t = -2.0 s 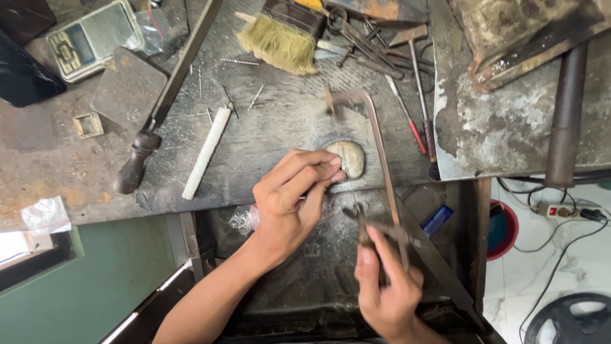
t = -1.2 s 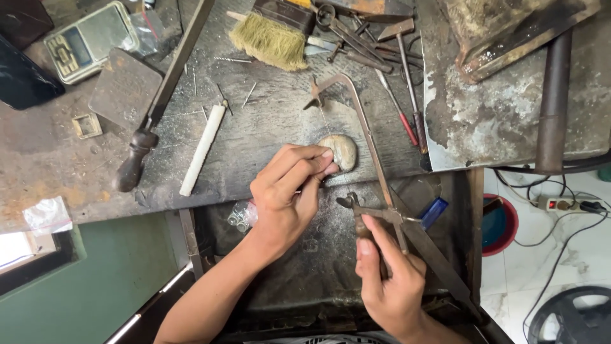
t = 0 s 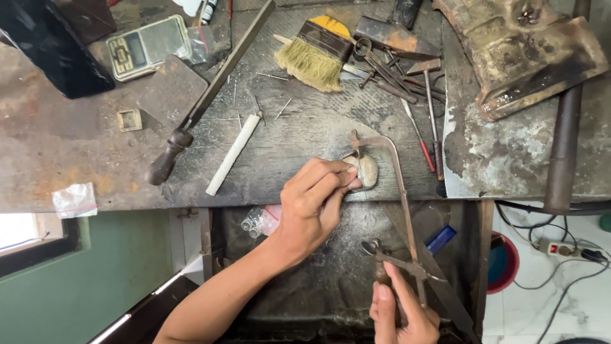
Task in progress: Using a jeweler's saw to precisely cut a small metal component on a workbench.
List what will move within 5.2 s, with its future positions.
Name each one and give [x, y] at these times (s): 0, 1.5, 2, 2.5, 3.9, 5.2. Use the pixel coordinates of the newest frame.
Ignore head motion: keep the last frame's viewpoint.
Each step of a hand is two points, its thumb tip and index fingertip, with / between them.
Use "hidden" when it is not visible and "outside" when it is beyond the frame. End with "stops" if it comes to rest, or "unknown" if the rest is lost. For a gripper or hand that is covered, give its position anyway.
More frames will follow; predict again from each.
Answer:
jeweler's saw: [406, 212] [403, 206] [403, 203] [398, 190] [398, 182] [400, 219]
right hand: [381, 285]/[386, 262] [376, 279]/[382, 256] [375, 280]/[382, 256] [374, 271]/[380, 246] [371, 265]/[378, 239] [373, 287]/[381, 265]

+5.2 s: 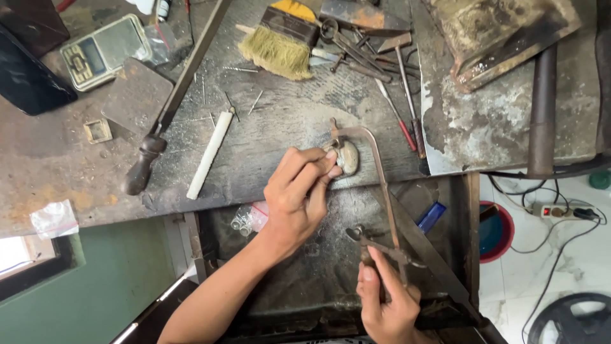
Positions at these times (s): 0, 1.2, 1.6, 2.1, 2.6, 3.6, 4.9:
jeweler's saw: [387, 203] [381, 186] [382, 193] [380, 183] [380, 177] [378, 173] [431, 164]
left hand: [336, 164]/[335, 162] [337, 165]/[335, 164] [336, 165]/[334, 165] [336, 164]/[333, 165] [337, 164]/[333, 165] [335, 164]/[333, 166] [346, 171]/[336, 161]
right hand: [366, 273]/[372, 250] [362, 263]/[367, 238] [362, 266]/[367, 241] [363, 262]/[368, 238] [359, 256]/[364, 231] [360, 256]/[365, 233] [386, 236]/[394, 215]

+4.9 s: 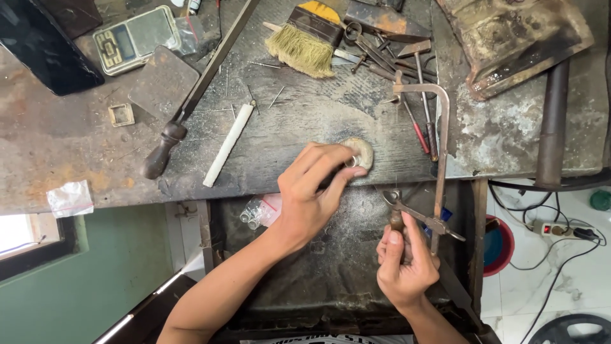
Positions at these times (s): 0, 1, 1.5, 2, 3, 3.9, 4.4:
jeweler's saw: [442, 167] [393, 159] [390, 159] [395, 189] [393, 177] [394, 182] [397, 198]
left hand: [362, 167]/[353, 156] [351, 161]/[351, 159] stops
right hand: [394, 235]/[403, 215] [374, 235]/[379, 213] [366, 239]/[372, 216] [371, 260]/[377, 236] [379, 257]/[382, 230] [376, 264]/[382, 239] [376, 270]/[380, 247]

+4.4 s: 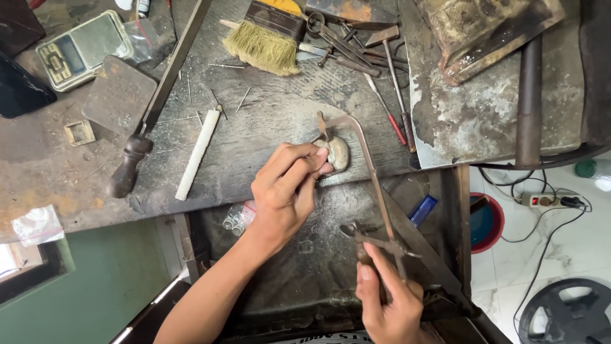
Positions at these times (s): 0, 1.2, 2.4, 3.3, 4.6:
jeweler's saw: [379, 193] [377, 187] [373, 168] [374, 200] [374, 179]
right hand: [363, 269]/[365, 244] [359, 263]/[363, 238] [354, 250]/[359, 224] [354, 267]/[360, 244] [353, 256]/[359, 232]

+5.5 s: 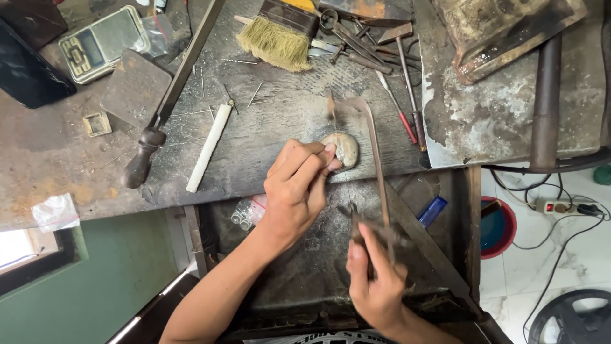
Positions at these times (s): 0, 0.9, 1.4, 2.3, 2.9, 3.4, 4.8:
jeweler's saw: [380, 176] [473, 154] [406, 156] [409, 157] [409, 158] [406, 160] [402, 169]
small silver ring: [334, 157] [337, 153] [333, 154] [328, 150] [323, 148] [322, 152] [279, 149]
left hand: [334, 158]/[331, 162] [333, 158]/[332, 148] [328, 161]/[319, 136] [323, 161]/[309, 133] [324, 161]/[322, 140] [322, 159]/[322, 144] [204, 149]/[200, 139]
right hand: [356, 252]/[363, 230] [409, 220]/[419, 201] [382, 226]/[389, 209] [381, 227]/[390, 209] [381, 227]/[389, 209] [380, 229]/[388, 211] [367, 240]/[386, 223]

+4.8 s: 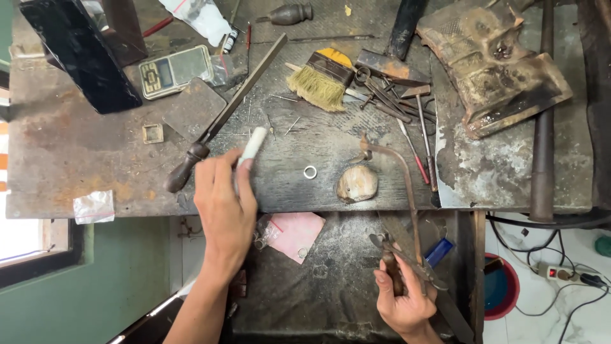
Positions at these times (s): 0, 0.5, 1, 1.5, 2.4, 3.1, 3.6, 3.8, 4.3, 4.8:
jeweler's saw: [412, 205] [379, 220] [354, 227] [381, 216] [453, 194] [400, 183] [394, 180] [393, 179] [396, 190] [401, 223]
small silver ring: [310, 172] [310, 172] [310, 172] [310, 172] hidden [357, 187] stops
white wax stick: [248, 155] [337, 237] [319, 216] [230, 161] [224, 145] stops
left hand: [246, 163]/[244, 154] [339, 244]/[344, 234] [317, 224]/[329, 224] [278, 171]/[273, 145] [358, 193]/[357, 187] [352, 189]/[357, 184] [354, 188]/[356, 182] [351, 187]/[356, 184] [356, 183]/[353, 184] [357, 183]/[352, 186]
right hand: [376, 269]/[394, 254] [367, 277]/[377, 264] [359, 278]/[368, 263] [369, 272]/[378, 258] [395, 268]/[421, 240] [375, 255]/[380, 233] [371, 249]/[373, 229] [369, 249]/[372, 229] [370, 260]/[373, 240] [377, 289]/[380, 268]

